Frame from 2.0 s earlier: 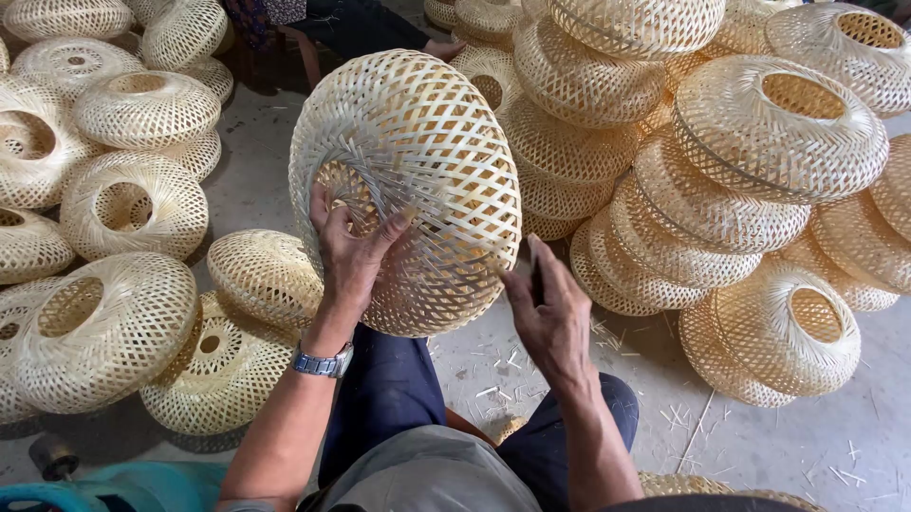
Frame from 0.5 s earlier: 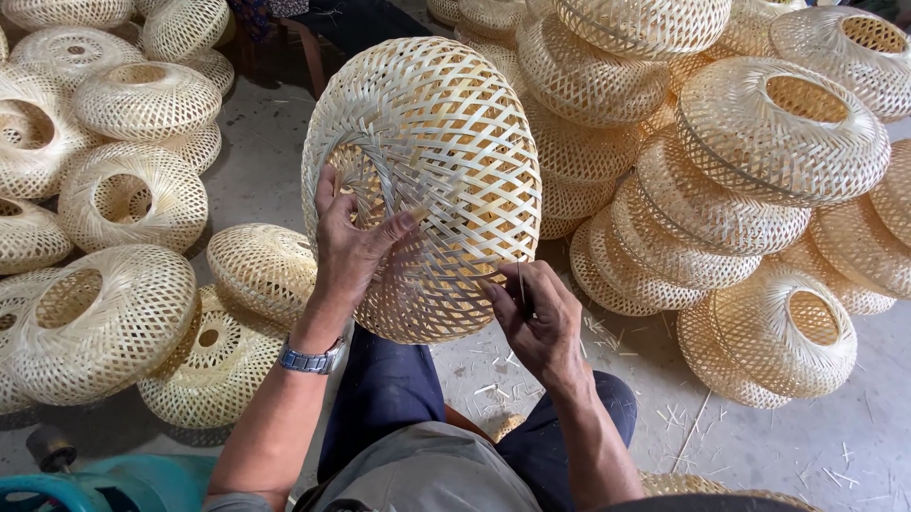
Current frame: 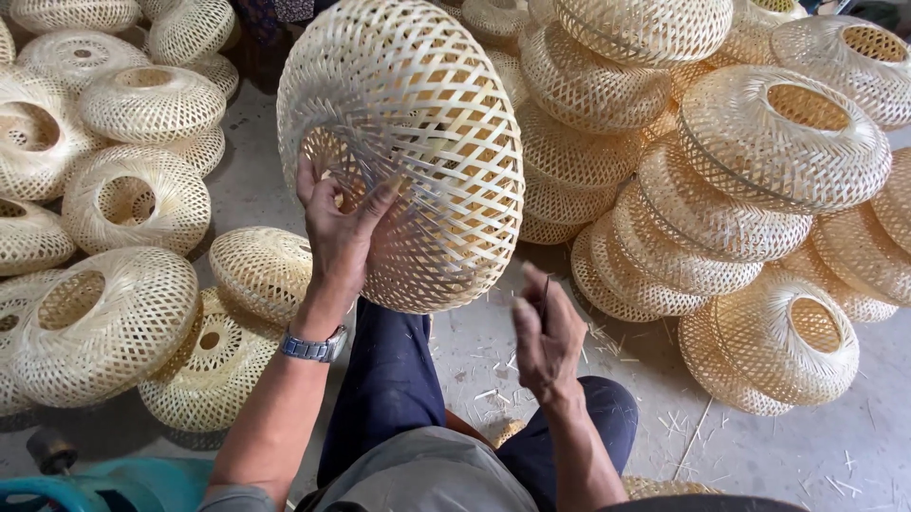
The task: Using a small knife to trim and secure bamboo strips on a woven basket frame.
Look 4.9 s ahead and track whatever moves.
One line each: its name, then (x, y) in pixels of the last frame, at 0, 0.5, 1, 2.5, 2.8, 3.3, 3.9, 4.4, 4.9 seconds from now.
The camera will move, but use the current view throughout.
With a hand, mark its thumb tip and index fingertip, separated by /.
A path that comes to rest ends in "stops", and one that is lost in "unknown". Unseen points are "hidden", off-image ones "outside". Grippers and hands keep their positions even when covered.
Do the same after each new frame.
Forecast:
round woven bamboo basket: (401, 154) (407, 157) (412, 158) (364, 157) (393, 172) (400, 171) (405, 194) (410, 207) (438, 204)
small knife with long handle: (545, 313) (543, 273) (541, 268) (574, 332) (576, 272) (541, 268) (538, 279) (557, 308) (554, 301)
left hand: (387, 190)/(366, 173) (388, 198)/(373, 183) (390, 203)/(373, 185) (417, 209)/(349, 193) (405, 221)/(349, 195) (403, 222)/(356, 194) (382, 221)/(360, 206) (379, 220)/(375, 197) (406, 234)/(397, 200)
right hand: (522, 299)/(530, 266) (523, 270)/(558, 209) (518, 270)/(537, 204) (627, 268)/(656, 239) (563, 267)/(598, 224) (520, 269)/(545, 206) (519, 281)/(536, 220) (517, 296)/(506, 249) (536, 276)/(553, 240)

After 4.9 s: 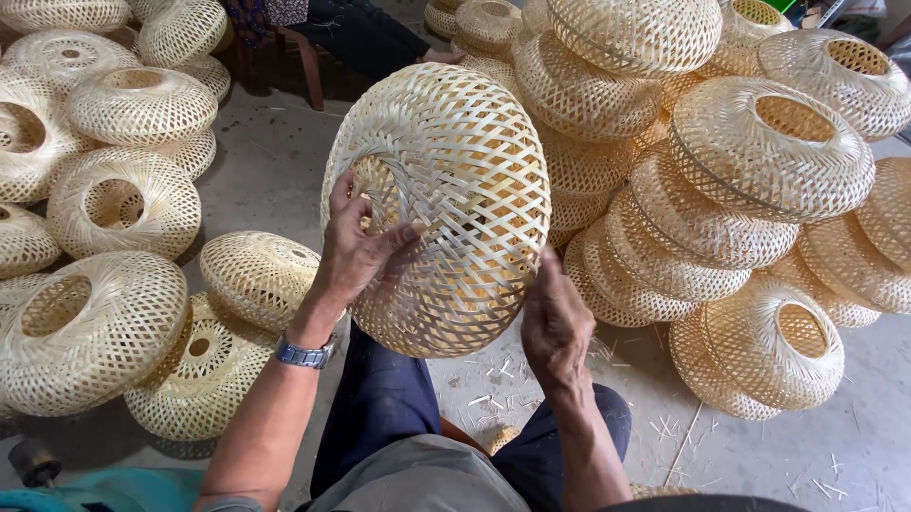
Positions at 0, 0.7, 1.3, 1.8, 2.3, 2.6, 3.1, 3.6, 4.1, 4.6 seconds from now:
round woven bamboo basket: (436, 209) (413, 207) (396, 197) (363, 181) (408, 203) (396, 191) (378, 183) (378, 189) (380, 172) (328, 155)
small knife with long handle: (549, 305) (545, 295) (526, 303) (520, 303) (516, 304) (512, 302) (509, 329) (509, 337) (511, 338) (553, 347)
left hand: (403, 238)/(395, 205) (389, 226)/(362, 224) (405, 236)/(350, 210) (421, 234)/(361, 225) (400, 232)/(366, 223) (406, 229)/(356, 219) (415, 242)/(348, 231) (423, 252)/(356, 245) (454, 260)/(378, 242) (414, 239)/(318, 224)
right hand: (531, 280)/(549, 245) (533, 297)/(561, 241) (492, 294)/(500, 238) (421, 341)/(415, 303) (502, 301)/(535, 247) (495, 301)/(529, 244) (493, 283)/(518, 237) (498, 279)/(513, 245) (517, 282)/(534, 252) (573, 272)/(593, 245)

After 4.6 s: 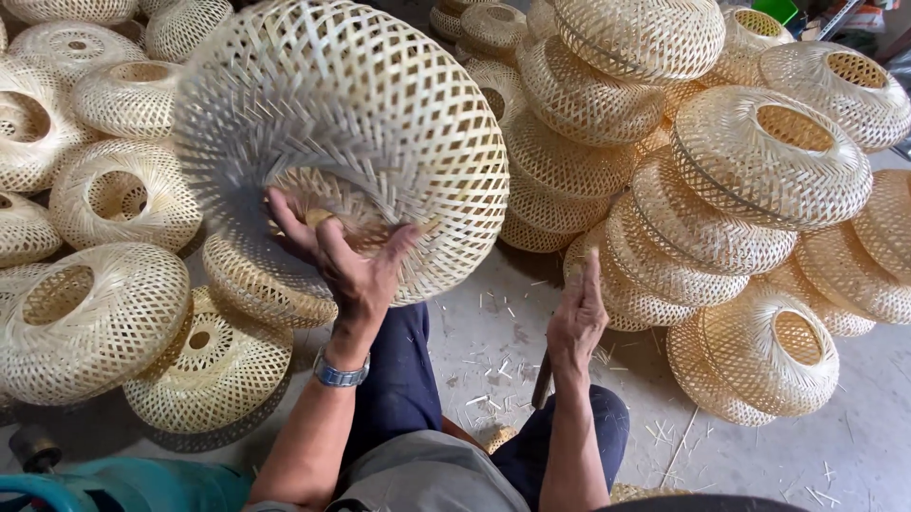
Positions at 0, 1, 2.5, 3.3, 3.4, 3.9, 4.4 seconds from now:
round woven bamboo basket: (342, 152) (391, 178) (429, 214) (430, 220) (429, 214) (421, 202) (410, 199)
small knife with long handle: (555, 348) (511, 293) (552, 353) (540, 355) (550, 352) (524, 356) (532, 369)
left hand: (422, 237)/(329, 219) (400, 238)/(363, 228) (393, 249)/(386, 240) (392, 235)/(397, 229) (391, 229)/(394, 228) (404, 240)/(384, 240) (416, 249)/(376, 242)
right hand: (576, 275)/(597, 249) (491, 289)/(524, 234) (516, 266)/(537, 235) (549, 281)/(544, 258) (552, 291)/(556, 257) (505, 304)/(543, 251) (530, 295)/(545, 262)

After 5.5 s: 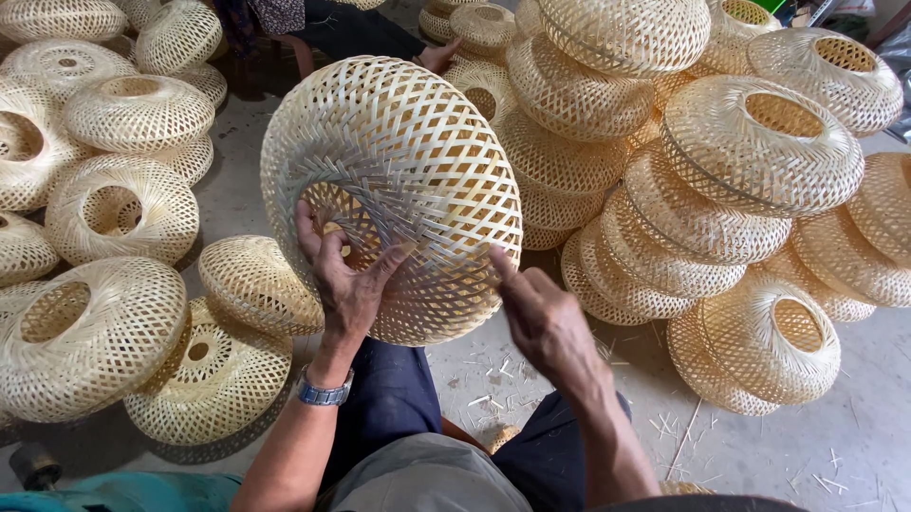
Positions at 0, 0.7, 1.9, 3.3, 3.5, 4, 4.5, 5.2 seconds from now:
round woven bamboo basket: (391, 201) (403, 193) (420, 180) (414, 169) (417, 176) (418, 183) (420, 227) (411, 186)
small knife with long handle: hidden (559, 359) (512, 296) (531, 276) (532, 285) (570, 321) (593, 332) hidden
left hand: (404, 253)/(359, 238) (344, 236)/(357, 229) (373, 186)/(392, 202) (379, 208)/(376, 212) (384, 208)/(379, 211) (392, 208)/(377, 211) (397, 215)/(381, 203) (397, 202)/(370, 205)
right hand: (496, 293)/(488, 250) (557, 296)/(579, 253) (505, 298)/(522, 256) (529, 277)/(546, 237) (516, 285)/(538, 223) (516, 292)/(509, 236) (526, 312)/(502, 270) (584, 271)/(599, 235)

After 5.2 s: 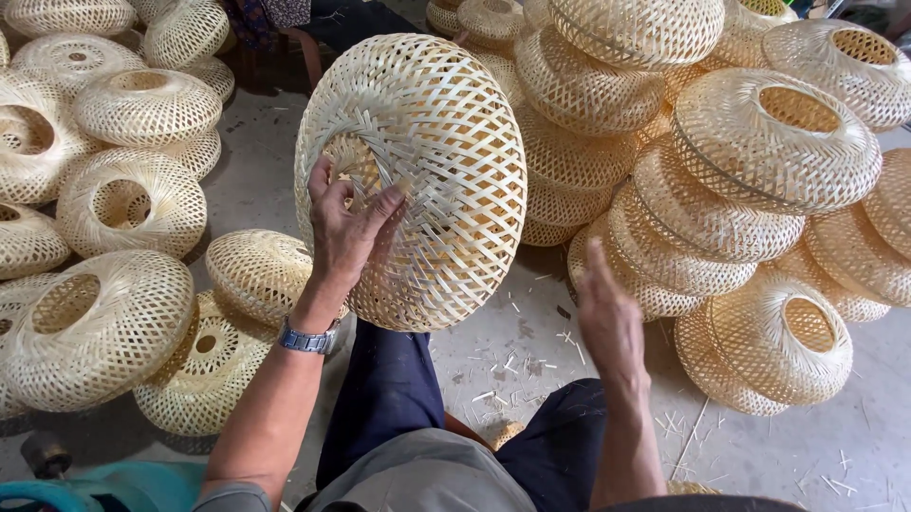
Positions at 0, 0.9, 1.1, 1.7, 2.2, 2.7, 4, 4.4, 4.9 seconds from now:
round woven bamboo basket: (411, 182) (397, 157) (391, 151) (384, 145) (368, 133) (360, 128) (355, 125) (413, 142) (434, 204)
small knife with long handle: hidden (532, 299) (531, 298) (512, 293) (500, 303) (501, 296) (499, 301) (575, 350) (591, 341)
left hand: (396, 199)/(370, 201) (422, 200)/(358, 182) (422, 202)/(358, 185) (424, 204)/(353, 184) (428, 210)/(359, 181) (439, 212)/(360, 182) (439, 209)/(358, 184) (398, 187)/(374, 175) (343, 159)/(387, 147)
right hand: (588, 269)/(603, 233) (504, 300)/(531, 231) (502, 298)/(529, 229) (495, 297)/(513, 234) (479, 305)/(512, 239) (482, 301)/(519, 236) (482, 303)/(520, 235) (581, 286)/(567, 265) (575, 280)/(574, 263)

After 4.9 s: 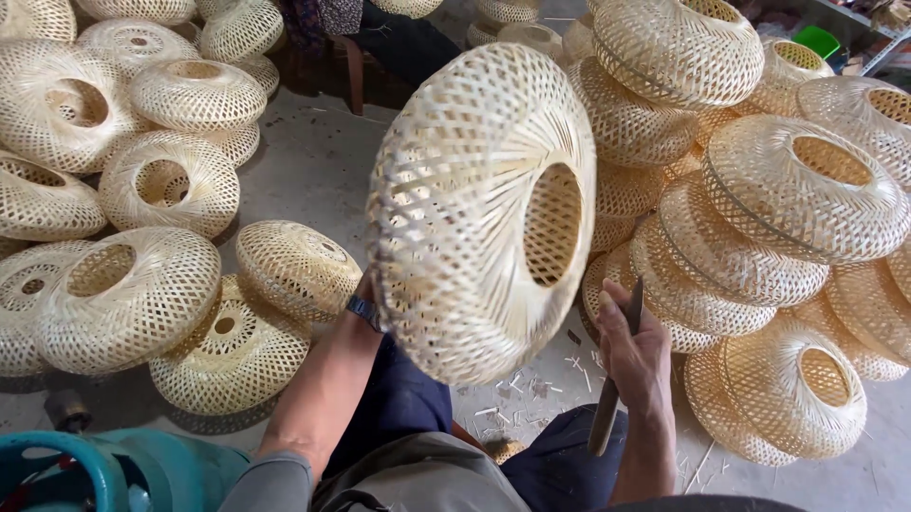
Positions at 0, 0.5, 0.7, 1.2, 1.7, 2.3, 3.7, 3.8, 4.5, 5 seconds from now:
round woven bamboo basket: (481, 213) (490, 259) (502, 258) (492, 270) (538, 219) (526, 245) (494, 293) (489, 303) (497, 254) (491, 266)
small knife with long handle: (616, 367) (618, 408) (601, 413) (627, 391) (673, 407) hidden hidden (676, 350) (643, 381) (620, 403)
left hand: (404, 160)/(443, 154) (389, 196)/(421, 189) (372, 219)/(403, 211) (307, 256)/(346, 243) (300, 189)/(357, 167) (300, 216)/(385, 183) (340, 204)/(367, 179) (344, 200)/(372, 178) (341, 224)/(371, 180) (344, 218)/(373, 192)
right hand: (608, 305)/(606, 288) (654, 329)/(620, 342) (650, 345)/(620, 342) (630, 353)/(624, 361) (701, 363)/(705, 345) (698, 330)/(671, 302) (726, 361)/(650, 324) (717, 361)/(643, 328) (637, 352)/(609, 323) (693, 364)/(629, 343)

